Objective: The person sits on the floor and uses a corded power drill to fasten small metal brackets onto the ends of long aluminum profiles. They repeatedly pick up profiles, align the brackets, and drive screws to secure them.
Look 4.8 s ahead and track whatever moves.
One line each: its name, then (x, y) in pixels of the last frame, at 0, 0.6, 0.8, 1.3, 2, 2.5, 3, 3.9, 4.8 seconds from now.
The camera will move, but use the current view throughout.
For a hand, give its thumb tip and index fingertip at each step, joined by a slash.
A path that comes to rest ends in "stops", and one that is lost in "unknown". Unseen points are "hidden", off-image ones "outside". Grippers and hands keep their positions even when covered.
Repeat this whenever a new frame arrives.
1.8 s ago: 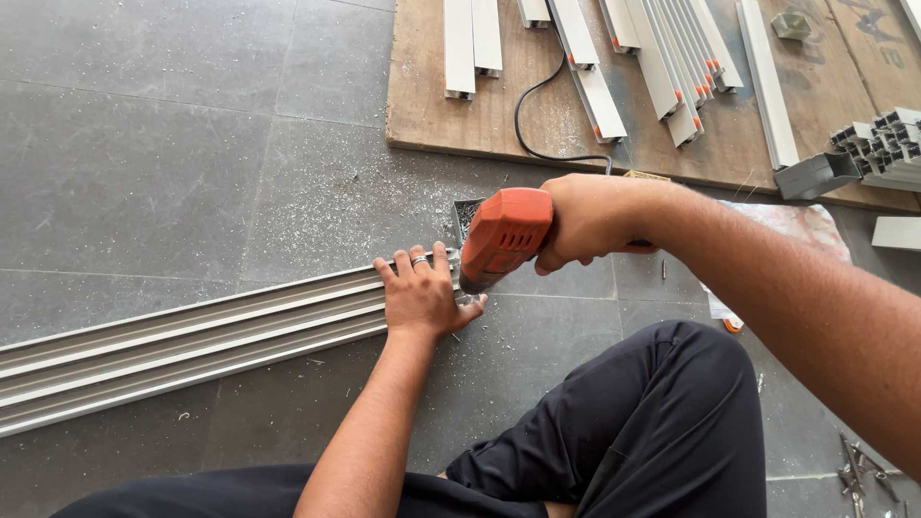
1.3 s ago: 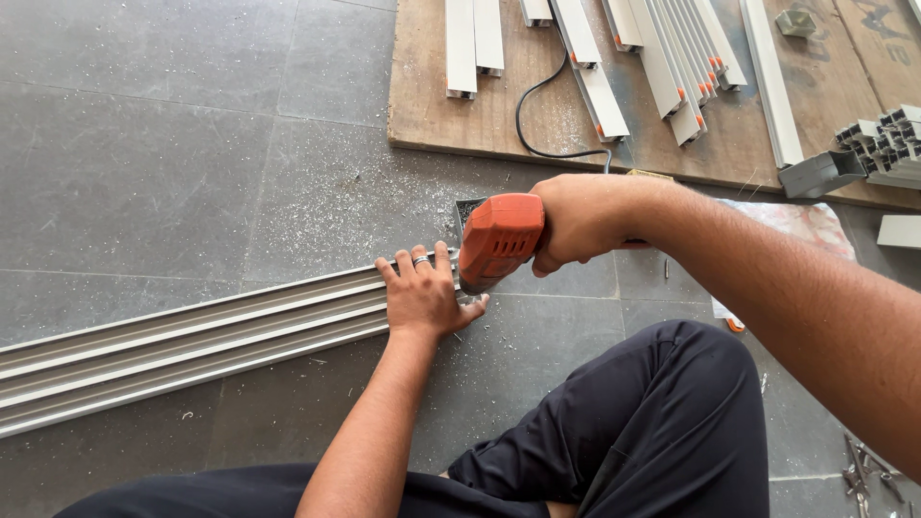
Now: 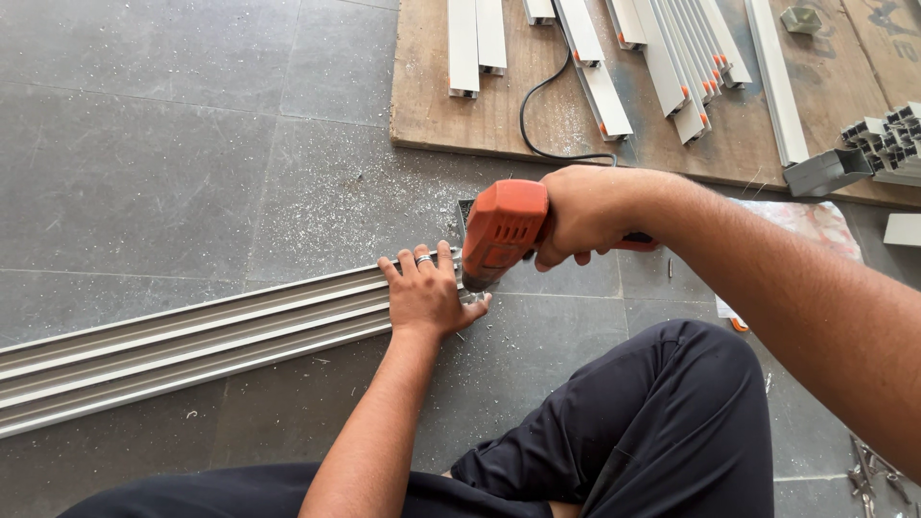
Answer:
orange corded power drill: (505, 227) (510, 235) (510, 236) (504, 240) (500, 245) (498, 246) (502, 249) (523, 265) (531, 302)
long grooved aluminum profile: (216, 341) (214, 337) (213, 341) (217, 342) (219, 341) (218, 342) (217, 342) (203, 344) (190, 342)
left hand: (484, 303)/(436, 243) (483, 304)/(434, 244) (482, 305)/(433, 243) (480, 305)/(431, 245) (479, 308)/(432, 245) (478, 307)/(431, 245) (477, 309)/(432, 244) (474, 311)/(426, 241) (466, 296)/(421, 236)
right hand: (545, 269)/(545, 250) (559, 270)/(558, 260) (560, 268)/(561, 260) (559, 265)/(559, 254) (557, 264)/(553, 253) (555, 264)/(551, 254) (559, 269)/(557, 258) (566, 279)/(547, 259) (558, 286)/(554, 265)

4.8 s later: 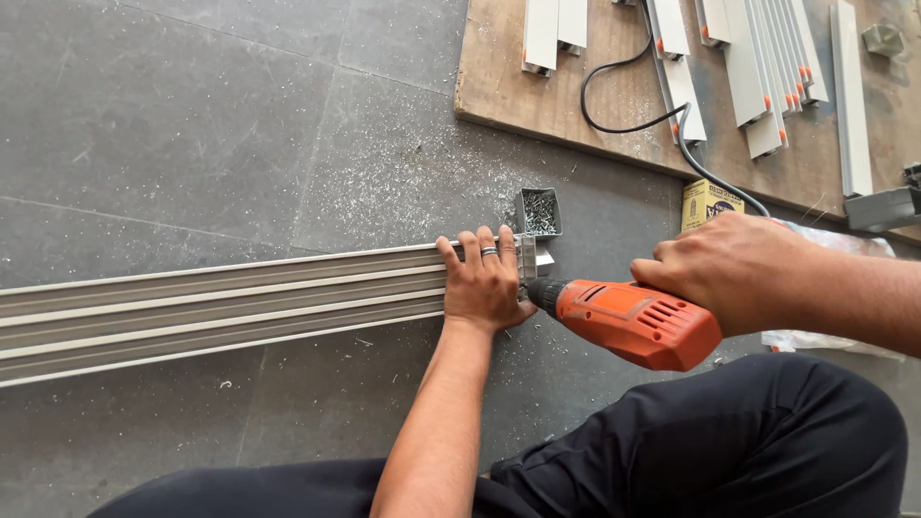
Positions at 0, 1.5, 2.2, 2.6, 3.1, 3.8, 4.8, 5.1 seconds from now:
orange corded power drill: (636, 322) (686, 244) (678, 267) (676, 271) (724, 297) stops
long grooved aluminum profile: (245, 307) (275, 290) (216, 316) (203, 320) (209, 326) (129, 316) outside outside
left hand: (532, 295)/(496, 226) (537, 308)/(504, 223) (408, 331)/(361, 259) (407, 332)/(366, 260) (389, 338)/(364, 260) (249, 292)/(251, 289) outside (331, 52)/(363, 79)
right hand: (667, 309)/(663, 284) (689, 246)/(692, 237) (680, 266)/(674, 244) (676, 287)/(679, 255) (585, 279)/(597, 249) (549, 266)/(554, 265) (536, 293)/(528, 289) (644, 249)/(623, 241)

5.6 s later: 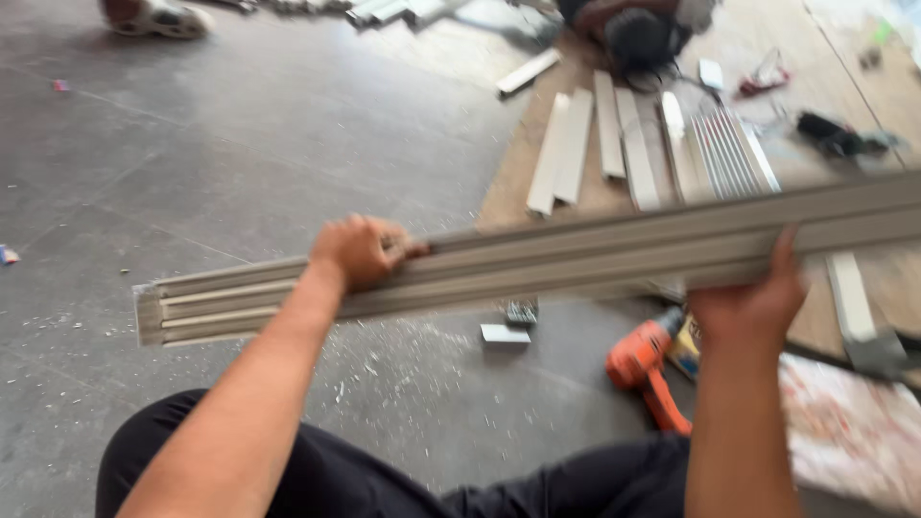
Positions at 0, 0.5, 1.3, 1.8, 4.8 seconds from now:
long grooved aluminum profile: (576, 256) (495, 333) (316, 304) (313, 303) hidden
small aluminum angle bracket: (505, 335) (505, 335) (505, 335) (532, 334) (544, 353)
left hand: (431, 256)/(407, 253) (422, 366)/(436, 289) (304, 328)/(329, 278) (392, 352)/(399, 288) unknown
right hand: (803, 235)/(766, 209) (611, 346)/(605, 333) (503, 361)/(486, 363) (535, 358)/(537, 335) outside

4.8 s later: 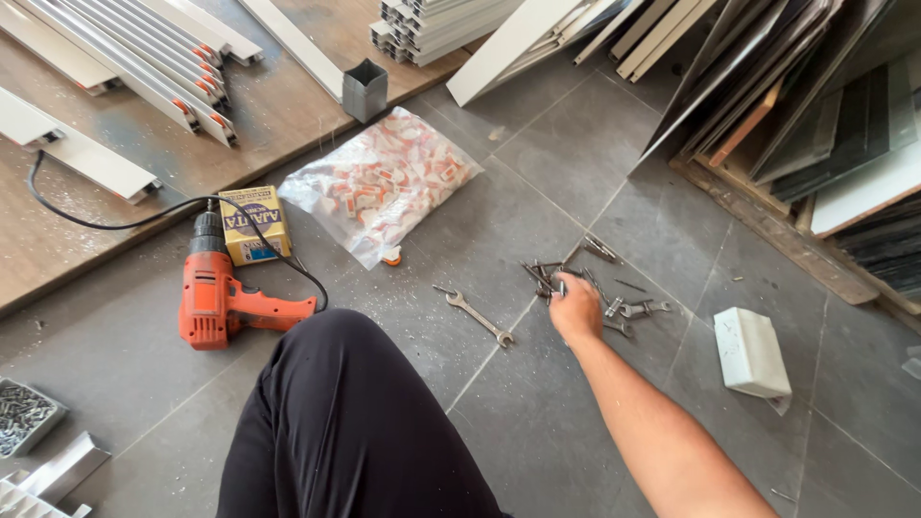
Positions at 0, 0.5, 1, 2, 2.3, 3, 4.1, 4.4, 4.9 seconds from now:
small aluminum angle bracket: (65, 468) (65, 468) (65, 468) (152, 396) (144, 381) (76, 511) outside outside outside
thin dark drill bit: (561, 288) (499, 255) hidden hidden hidden hidden outside outside outside
right hand: (556, 294)/(559, 273) (486, 265)/(509, 250) (91, 345)/(98, 322) (154, 404)/(144, 388) (143, 370)/(133, 381) (8, 510)/(31, 499) outside outside outside

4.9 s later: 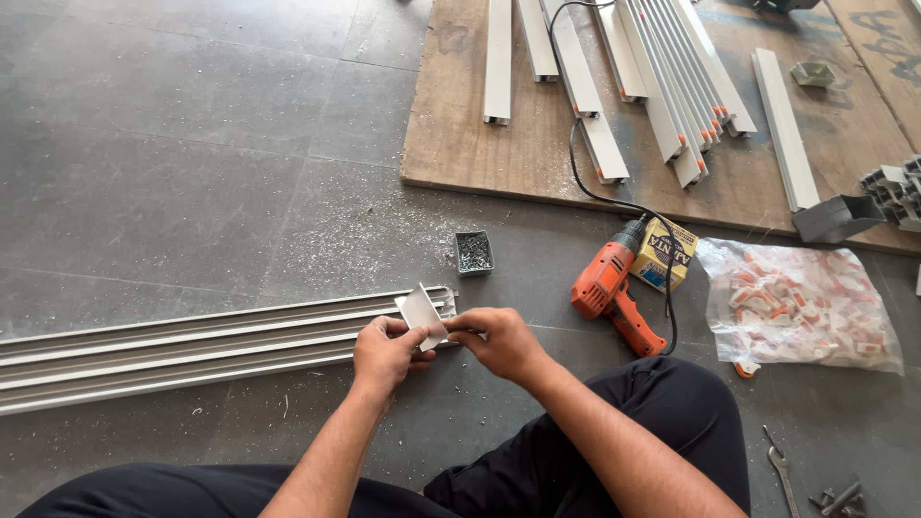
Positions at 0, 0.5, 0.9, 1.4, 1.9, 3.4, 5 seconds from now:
left hand: (421, 326)/(413, 328) (425, 331)/(414, 333) (430, 335)/(418, 337) (429, 336)/(418, 339) (424, 319)/(414, 316) (417, 329)/(404, 330) (552, 349)/(543, 353)
right hand: (454, 338)/(447, 323) (452, 354)/(440, 293) (456, 365)/(440, 286) (455, 366)/(443, 287) (448, 330)/(448, 316) (448, 344)/(444, 328) unknown

